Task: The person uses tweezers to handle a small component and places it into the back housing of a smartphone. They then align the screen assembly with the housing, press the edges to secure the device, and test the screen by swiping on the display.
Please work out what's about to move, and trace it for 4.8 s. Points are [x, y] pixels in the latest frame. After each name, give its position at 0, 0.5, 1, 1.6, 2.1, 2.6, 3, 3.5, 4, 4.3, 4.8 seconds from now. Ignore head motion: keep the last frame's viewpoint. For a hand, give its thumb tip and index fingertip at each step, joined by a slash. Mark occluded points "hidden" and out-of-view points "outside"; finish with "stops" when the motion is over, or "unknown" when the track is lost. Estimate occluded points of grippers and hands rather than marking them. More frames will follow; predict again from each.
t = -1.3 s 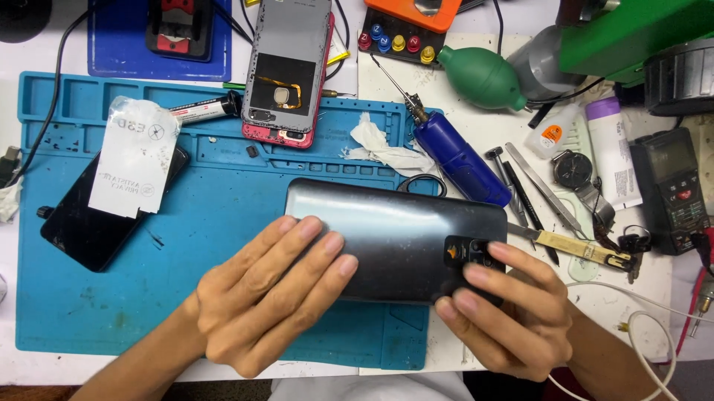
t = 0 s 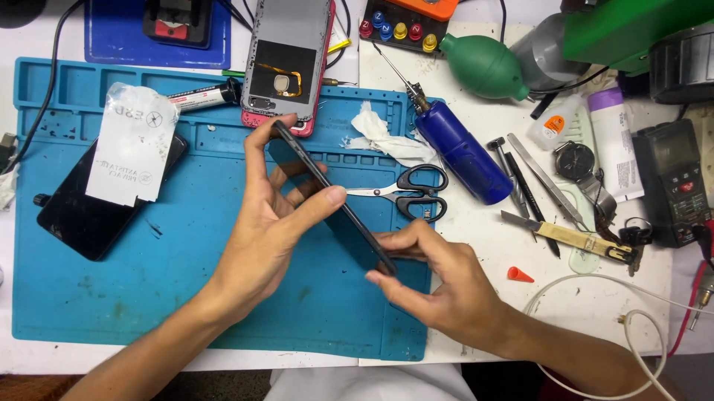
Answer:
dark gray smartphone: [332, 200] [333, 212] [333, 215] [339, 214] [346, 226] [341, 261] [305, 237] [276, 244] stops
lime green tape dispenser: hidden hidden hidden hidden outside outside outside outside outside outside [366, 162]
left hand: [339, 194]/[291, 122] [366, 214]/[329, 129] [367, 218]/[333, 132] [368, 208]/[342, 141] [370, 222]/[351, 156] [388, 233]/[367, 196] [346, 215]/[322, 173] [132, 112]/[35, 58] outside outside [400, 122]/[371, 92]
right hand: [373, 283]/[378, 250] [373, 281]/[357, 246] [371, 277]/[358, 256] [370, 270]/[359, 248] [380, 262]/[376, 268] [385, 243]/[377, 257] [398, 243]/[388, 239] [448, 237]/[433, 233] [442, 228]/[426, 224] [439, 240]/[425, 236] [395, 251]/[402, 217]

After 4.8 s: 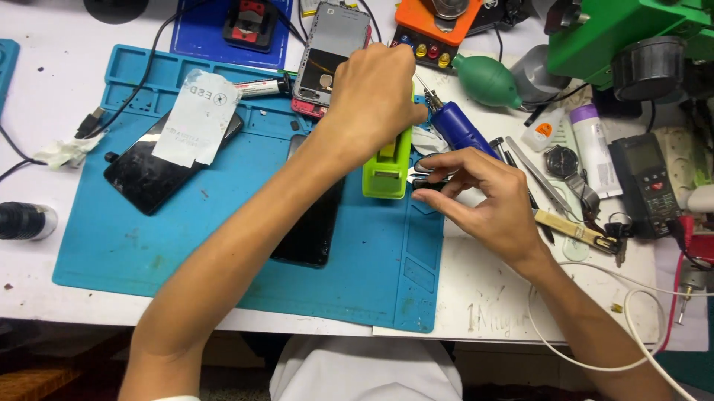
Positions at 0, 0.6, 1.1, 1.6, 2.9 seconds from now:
dark gray smartphone: [312, 206] [312, 206] [312, 206] [312, 206] [295, 193]
lime green tape dispenser: [388, 143] [406, 138] [408, 135] [404, 129] [404, 129]
left hand: [418, 110]/[397, 84] [434, 90]/[397, 70] [431, 89]/[394, 80] [406, 114]/[368, 97] [296, 161]/[292, 128]
right hand: [415, 196]/[423, 166] [426, 157]/[424, 155] [432, 175]/[432, 176] [435, 173]/[438, 177] [444, 215]/[442, 202]

